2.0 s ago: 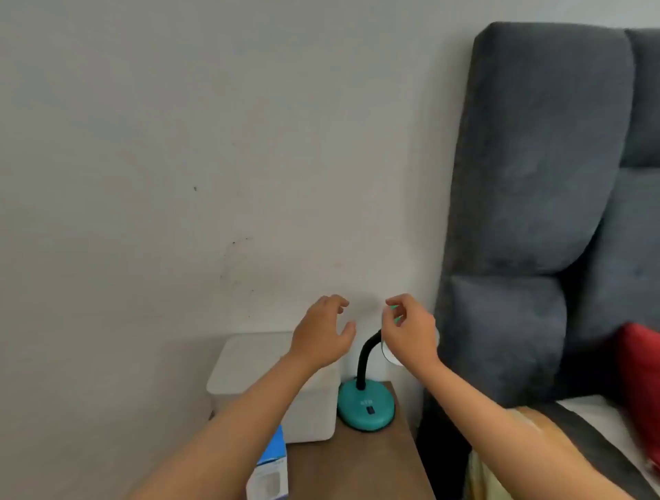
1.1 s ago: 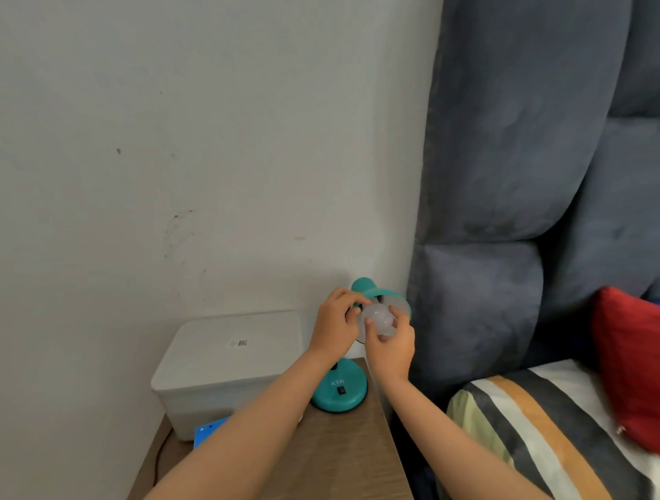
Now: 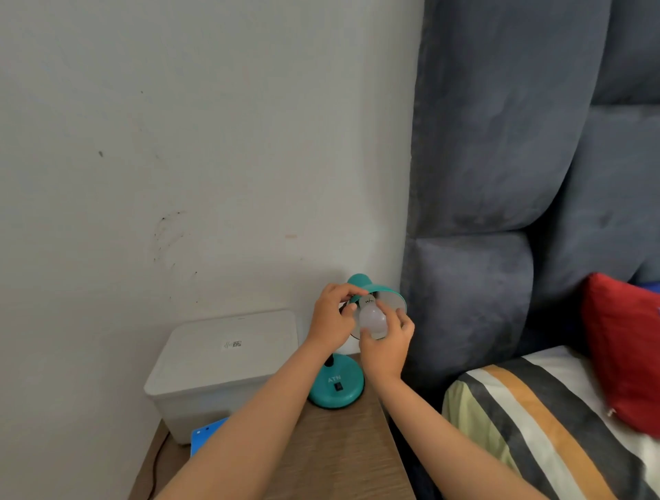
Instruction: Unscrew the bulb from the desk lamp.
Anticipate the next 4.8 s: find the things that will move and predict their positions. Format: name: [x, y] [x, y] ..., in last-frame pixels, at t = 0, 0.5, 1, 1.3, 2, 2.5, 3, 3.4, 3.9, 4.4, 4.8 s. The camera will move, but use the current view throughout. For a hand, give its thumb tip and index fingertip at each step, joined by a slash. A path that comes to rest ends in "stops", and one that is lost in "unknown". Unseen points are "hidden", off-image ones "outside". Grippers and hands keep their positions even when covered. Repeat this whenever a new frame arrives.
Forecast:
white light bulb: [372, 316] [376, 316] [377, 317] [376, 317] [374, 320] [376, 318] [377, 316] [379, 319] [386, 321] [324, 420] [268, 480]
left hand: [352, 305]/[367, 293] [353, 305]/[368, 295] [352, 306]/[368, 295] [352, 305]/[368, 295] [352, 306]/[366, 294] [352, 306]/[367, 295] [350, 307]/[366, 296] [351, 307]/[367, 296] [349, 307]/[363, 293] [282, 414]/[281, 383] [223, 464]/[195, 442]
right hand: [362, 328]/[379, 301] [361, 318]/[396, 305] [366, 314]/[394, 308] [363, 317]/[396, 308] [359, 331]/[377, 305] [362, 323]/[389, 307] [364, 319]/[383, 302] [363, 320]/[380, 306] [375, 317]/[401, 305] [319, 413]/[343, 409] [268, 461]/[290, 465]

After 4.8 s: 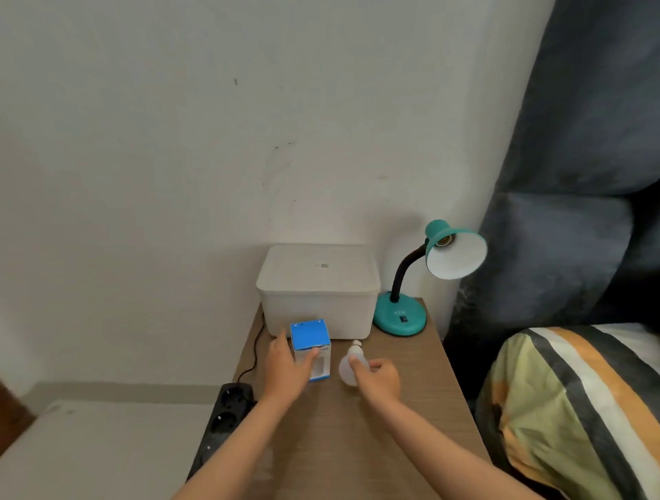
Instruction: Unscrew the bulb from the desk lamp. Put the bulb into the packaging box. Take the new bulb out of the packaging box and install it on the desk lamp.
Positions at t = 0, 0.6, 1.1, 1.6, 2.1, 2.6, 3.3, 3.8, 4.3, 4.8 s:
white light bulb: hidden hidden hidden [309, 339] [309, 333] [346, 321] [336, 338] [341, 344] [423, 325] [480, 262]
left hand: [320, 348]/[296, 330] [311, 347]/[296, 330] [312, 347]/[299, 330] [315, 350]/[296, 313] [313, 354]/[298, 315] [312, 351]/[292, 315] [311, 350]/[302, 324] [312, 351]/[304, 328] [363, 304]/[355, 282] [446, 244]/[454, 225]
right hand: [352, 355]/[366, 364] [342, 343]/[355, 336] [321, 346]/[323, 336] [315, 340]/[323, 320] [300, 340]/[315, 324] [324, 305]/[341, 306] [316, 335]/[322, 328] [317, 344]/[326, 335] [419, 307]/[421, 301] [461, 276]/[487, 253]

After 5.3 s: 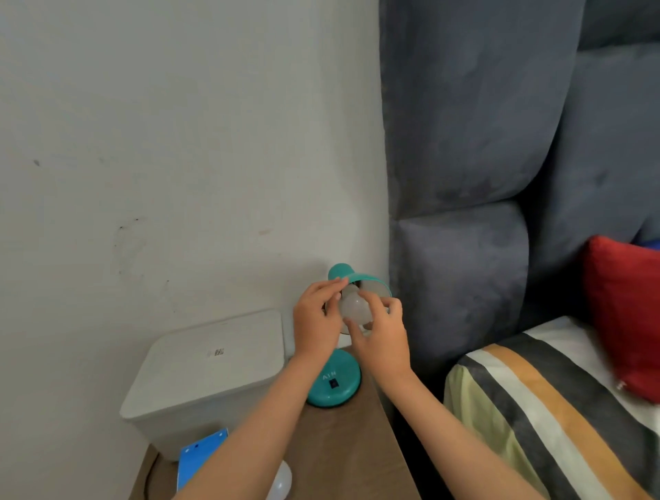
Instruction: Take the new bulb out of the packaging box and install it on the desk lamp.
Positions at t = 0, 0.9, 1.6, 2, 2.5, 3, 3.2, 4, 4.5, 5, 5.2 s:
right hand: [349, 320]/[358, 292] [348, 321]/[366, 298] [354, 313]/[372, 292] [350, 315]/[374, 298] [346, 325]/[367, 299] [351, 317]/[377, 302] [346, 321]/[368, 300] [345, 316]/[375, 302] [349, 313]/[373, 299] [349, 313]/[376, 296] [353, 312]/[376, 304]

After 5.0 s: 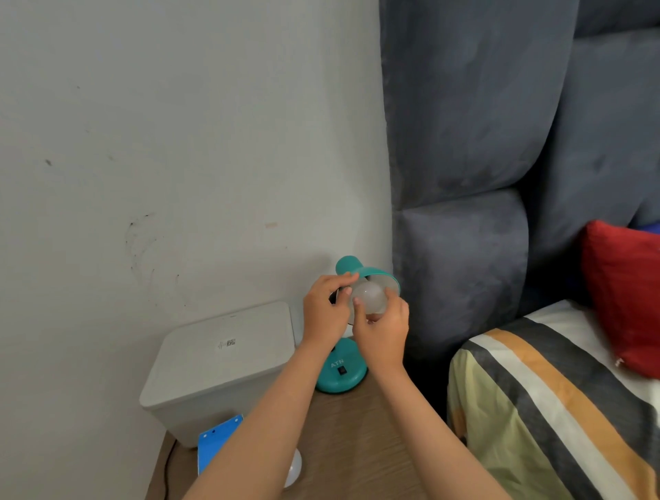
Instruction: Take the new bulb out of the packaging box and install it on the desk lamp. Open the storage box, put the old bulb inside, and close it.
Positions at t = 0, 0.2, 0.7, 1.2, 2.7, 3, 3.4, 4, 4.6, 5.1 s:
white storage box lid: [222, 348] [222, 348] [222, 348] [222, 348] [222, 348] [222, 348] [222, 348] [222, 348] [232, 346] [230, 326]
left hand: [348, 289]/[357, 273] [347, 288]/[357, 273] [347, 289]/[357, 273] [347, 289]/[357, 273] [345, 288]/[355, 273] [344, 289]/[355, 274] [342, 290]/[353, 272] [254, 337]/[248, 321] [210, 383]/[161, 358] [206, 380]/[149, 347]
right hand: [357, 300]/[382, 284] [360, 299]/[382, 292] [353, 303]/[383, 281] [356, 298]/[384, 289] [355, 300]/[380, 282] [357, 298]/[376, 283] [356, 296]/[378, 283] [316, 340]/[323, 323] [235, 378]/[272, 326] [233, 373]/[273, 309]

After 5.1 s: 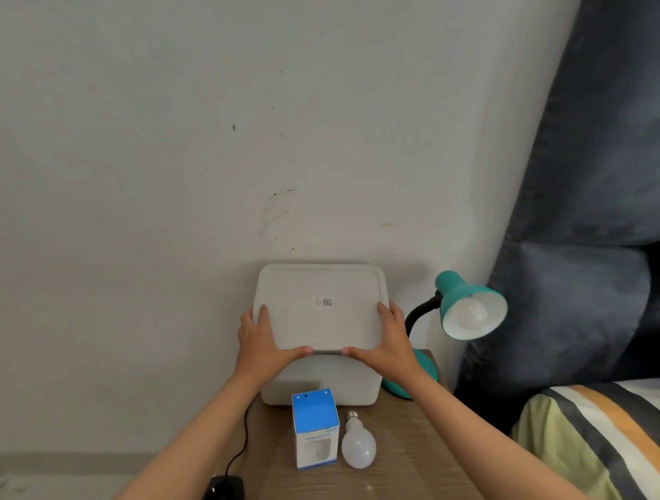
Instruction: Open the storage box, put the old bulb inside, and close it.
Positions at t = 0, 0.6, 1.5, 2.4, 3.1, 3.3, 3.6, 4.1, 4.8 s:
white light bulb: [358, 443] [358, 443] [358, 443] [360, 321] [327, 316] stops
white storage box lid: [322, 306] [377, 437] outside outside outside outside outside outside [363, 401]
left hand: [315, 348]/[266, 304] outside/[299, 443] [343, 476]/[304, 426] [306, 349]/[251, 339] [306, 349]/[251, 338] [306, 345]/[251, 338] [318, 391]/[279, 373] outside [322, 416]/[293, 397]
right hand: [340, 349]/[379, 302] outside/[463, 440] outside/[395, 449] [349, 332]/[362, 308] [326, 317]/[342, 298] [340, 324]/[353, 301] [375, 417]/[383, 380] outside [416, 451]/[434, 408]

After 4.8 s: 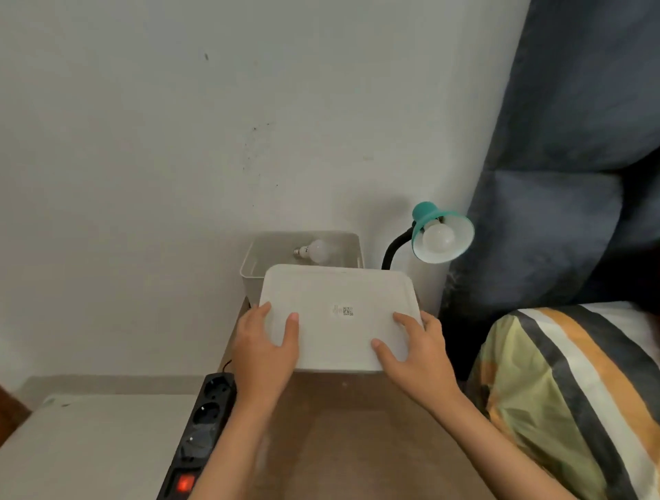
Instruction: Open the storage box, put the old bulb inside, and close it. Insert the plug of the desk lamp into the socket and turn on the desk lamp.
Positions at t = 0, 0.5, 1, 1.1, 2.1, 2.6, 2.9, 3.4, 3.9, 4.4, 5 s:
white storage box lid: [340, 316] [309, 253] stops
black lamp plug: [254, 398] [254, 398] [254, 398] [254, 398] [254, 398] [254, 398] [254, 398] [254, 398] [244, 387] [220, 380] [210, 385]
left hand: [292, 313]/[270, 302] [276, 248]/[257, 249] [274, 251]/[254, 250] [274, 251]/[255, 250] [277, 256]/[267, 237] [278, 258]/[270, 241] [278, 254]/[271, 249] [234, 393]/[208, 370] [229, 423]/[202, 395] [227, 421]/[207, 397] [228, 420]/[208, 395]
right hand: [374, 342]/[395, 313] [329, 255]/[348, 249] [325, 254]/[345, 252] [325, 254]/[346, 251] [323, 257]/[344, 236] [319, 256]/[342, 235] [321, 247]/[330, 242] [251, 380]/[250, 371] [235, 388]/[238, 388] [212, 382]/[218, 373] [204, 380]/[210, 377]

